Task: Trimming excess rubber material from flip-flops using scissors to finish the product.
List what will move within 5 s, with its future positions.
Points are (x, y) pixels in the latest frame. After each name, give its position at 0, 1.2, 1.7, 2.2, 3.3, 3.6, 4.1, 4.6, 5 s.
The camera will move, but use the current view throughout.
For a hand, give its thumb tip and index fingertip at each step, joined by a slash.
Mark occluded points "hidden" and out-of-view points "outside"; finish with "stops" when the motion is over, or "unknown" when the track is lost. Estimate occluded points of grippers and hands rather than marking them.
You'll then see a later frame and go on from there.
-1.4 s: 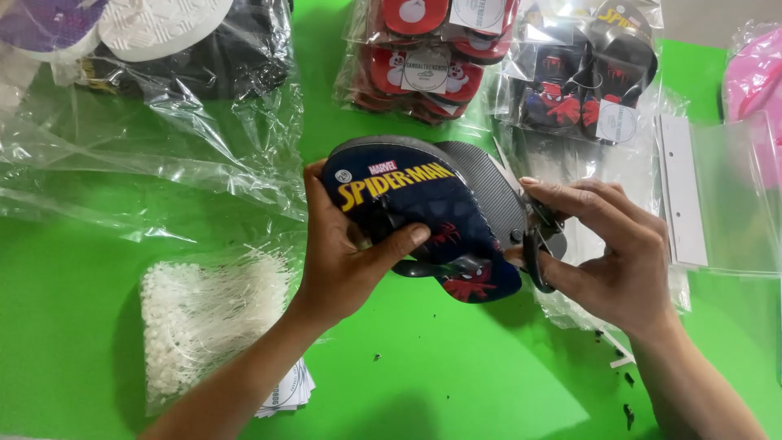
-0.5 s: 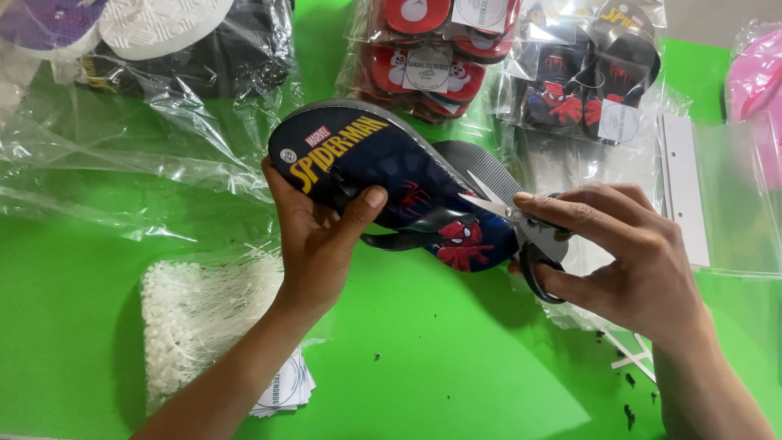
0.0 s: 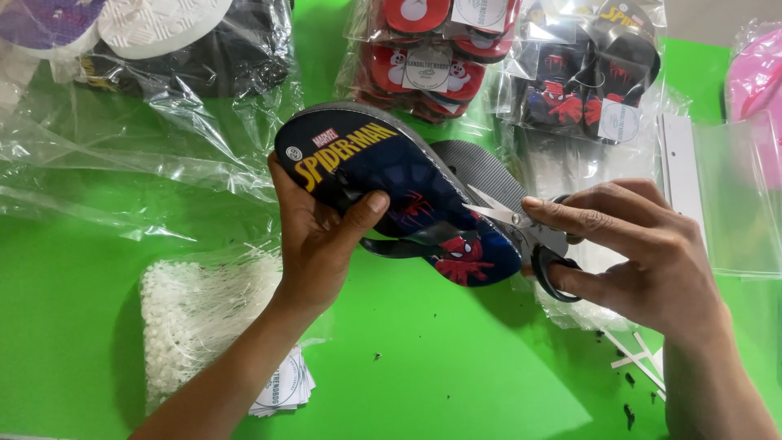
black Spider-Man flip-flop: (401, 198) (422, 219) (405, 207) (412, 210) (455, 224) (456, 226) (464, 223) (460, 209) (456, 205)
black-handled scissors: (528, 230) (670, 289) hidden hidden (506, 184) (502, 191) (516, 165) (604, 151) (591, 157)
left hand: (375, 199)/(310, 129) (399, 214)/(350, 143) (376, 188)/(334, 145) (345, 174)/(343, 151) (419, 218)/(399, 191) (426, 223)/(373, 157) (400, 204)/(372, 187) (390, 200)/(368, 185) (388, 200)/(371, 181)
right hand: (539, 265)/(535, 210) (672, 356)/(628, 292) unknown

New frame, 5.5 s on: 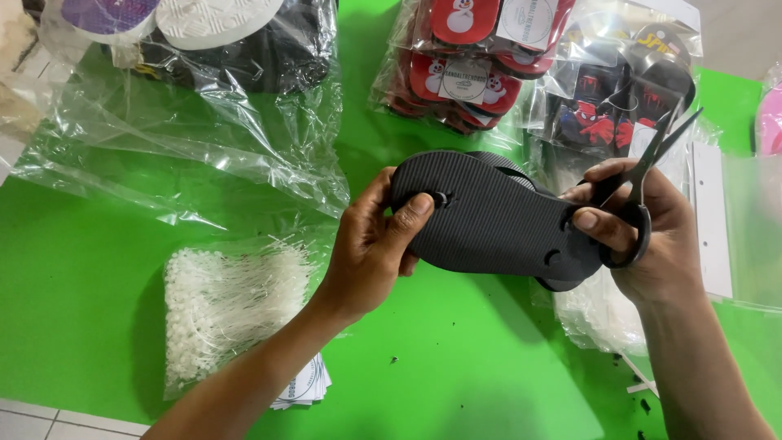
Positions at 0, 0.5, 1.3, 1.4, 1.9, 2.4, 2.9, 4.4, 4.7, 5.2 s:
black Spider-Man flip-flop: (494, 220) (504, 260) (510, 271) (506, 272) (509, 290) (504, 293) (484, 305) (470, 292) (476, 296) (474, 325)
black-handled scissors: (635, 183) (579, 248) (564, 260) (560, 256) (554, 258) (545, 254) (565, 240) (533, 258) stops
left hand: (426, 204)/(426, 208) (484, 271)/(483, 244) (490, 277)/(491, 255) (489, 274)/(488, 255) (485, 260)/(480, 267) (488, 262)/(479, 269) (472, 252)/(467, 254) (470, 241)/(470, 223) (466, 237)/(462, 224) (470, 249)/(481, 241)
right hand: (580, 221)/(594, 179) (514, 275)/(565, 221) (514, 281)/(554, 239) (507, 282)/(551, 240) (515, 272)/(538, 237) (507, 277)/(529, 242) (518, 265)/(534, 231) (515, 265)/(520, 230) (529, 262)/(531, 226) (537, 249)/(533, 223)

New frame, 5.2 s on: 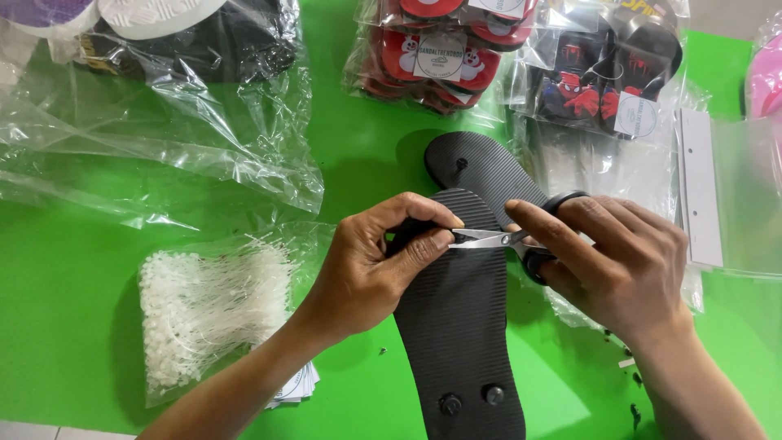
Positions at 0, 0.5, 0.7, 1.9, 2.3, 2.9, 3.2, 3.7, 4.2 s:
black Spider-Man flip-flop: (455, 318) (452, 320) (451, 320) (441, 315) (441, 314) (444, 314) (444, 314) (445, 300) (443, 279)
right hand: (520, 233)/(513, 207) (510, 234)/(506, 207) (513, 231)/(503, 208) (513, 242)/(501, 224) (514, 250)/(506, 226) (517, 245)/(508, 225) (515, 244)/(509, 226) (524, 240)/(513, 223) (517, 253)/(509, 229)

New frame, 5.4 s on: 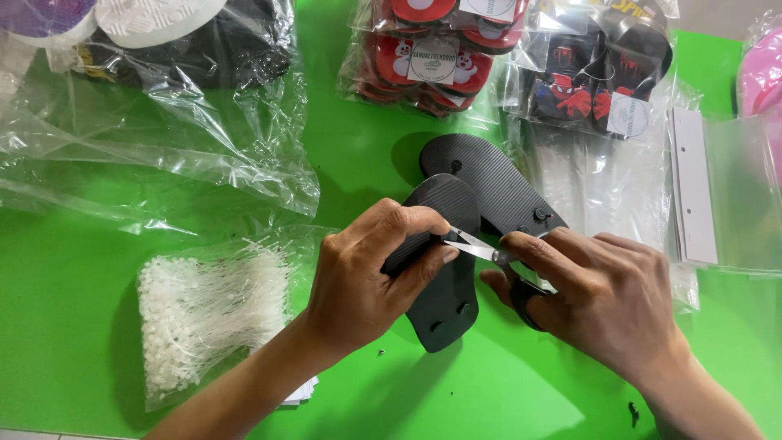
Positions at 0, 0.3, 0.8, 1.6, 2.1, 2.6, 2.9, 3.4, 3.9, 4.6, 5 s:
black Spider-Man flip-flop: (440, 269) (436, 269) (436, 267) (437, 267) (436, 268) (436, 267) (437, 268) (439, 268) (441, 265) (448, 279) (437, 287)
black-handled scissors: (507, 260) (504, 258) (503, 254) (506, 257) (508, 257) (507, 254) (508, 256) (509, 252) (512, 252) (520, 257) (525, 257)
left hand: (450, 247)/(441, 228) (445, 245)/(438, 224) (443, 242)/(436, 224) (443, 240)/(439, 223) (443, 241)/(441, 222) (443, 239)/(440, 224) (444, 241)/(441, 224) (451, 243)/(441, 220) (447, 240)/(441, 224) (463, 261)/(440, 191) (460, 270)/(441, 197)
right hand: (484, 275)/(504, 250) (484, 262)/(506, 247) (492, 256)/(507, 246) (489, 264)/(509, 247) (486, 277)/(506, 248) (493, 263)/(512, 248) (485, 268)/(509, 248) (494, 265)/(513, 247) (486, 278)/(510, 245) (507, 275)/(519, 248) (513, 281)/(521, 247)

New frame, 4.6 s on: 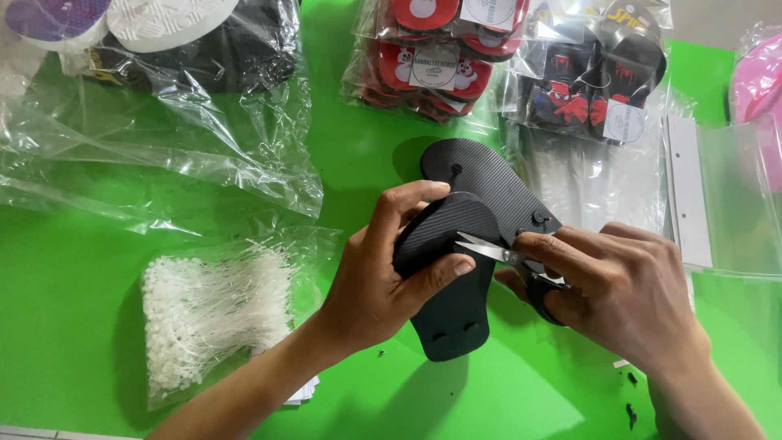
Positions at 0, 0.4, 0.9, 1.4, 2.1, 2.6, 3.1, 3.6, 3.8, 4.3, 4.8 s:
black Spider-Man flip-flop: (448, 279) (438, 287) (442, 291) (441, 293) (439, 296) (439, 297) (440, 297) (438, 291) (450, 305) (426, 282) (390, 233)
black-handled scissors: (518, 259) (523, 259) (535, 277) (535, 272) (536, 274) (537, 273) (535, 275) (558, 243) (535, 242) (521, 204) (453, 390)
left hand: (463, 261)/(440, 193) (460, 271)/(442, 199) (461, 277)/(449, 207) (460, 284)/(451, 215) (462, 284)/(454, 218) (462, 285)/(454, 219) (462, 284)/(453, 218) (460, 276)/(445, 206) (465, 271)/(448, 202) (413, 206)/(412, 169) (338, 158)/(336, 129)
right hand: (506, 276)/(517, 250) (511, 282)/(519, 249) (555, 291)/(532, 252) (563, 293)/(533, 254) (573, 286)/(541, 255) (545, 297)/(541, 266) (556, 300)/(537, 266) (533, 279)/(543, 234) (492, 287)/(501, 210) (493, 230)/(511, 181) (438, 379)/(432, 357)

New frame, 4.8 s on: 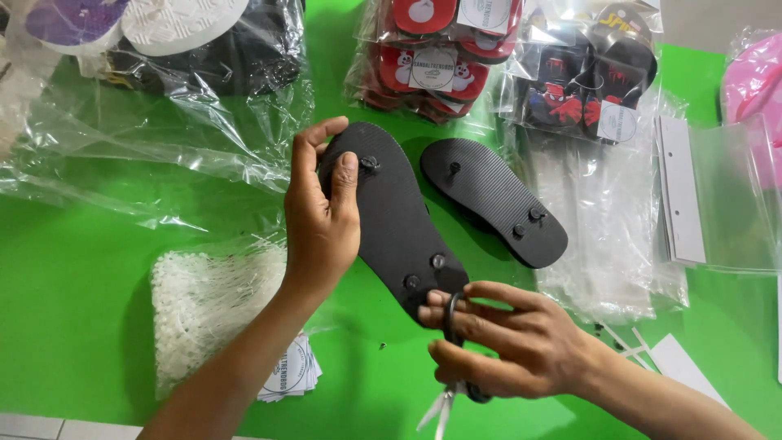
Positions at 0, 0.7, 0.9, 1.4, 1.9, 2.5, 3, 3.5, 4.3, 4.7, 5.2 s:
black Spider-Man flip-flop: (393, 225) (394, 191) (397, 199) (417, 221) (450, 210) (439, 219) (451, 248) (435, 223) (424, 193) (446, 220) (441, 224)
black-handled scissors: (455, 373) (483, 329) (482, 335) (483, 343) (483, 343) (483, 343) (483, 343) (483, 343) (512, 347) (533, 223) (529, 227)
left hand: (345, 153)/(343, 125) (320, 138)/(318, 110) (326, 142)/(341, 126) (354, 158)/(369, 149) (401, 167)/(400, 169) (336, 152)/(377, 174) (373, 172)/(401, 192) (370, 163)/(377, 172) (363, 166)/(349, 158) (391, 199)/(379, 180) (390, 200)/(381, 186)
right hand: (440, 363)/(435, 343) (495, 343)/(494, 316) (502, 354)/(494, 318) (466, 285)/(451, 248) (554, 206)/(521, 238) (511, 221)/(480, 212) (474, 201)/(463, 226) (526, 201)/(506, 197) (533, 375)/(508, 327) (524, 274)/(550, 206) (532, 273)/(541, 211)

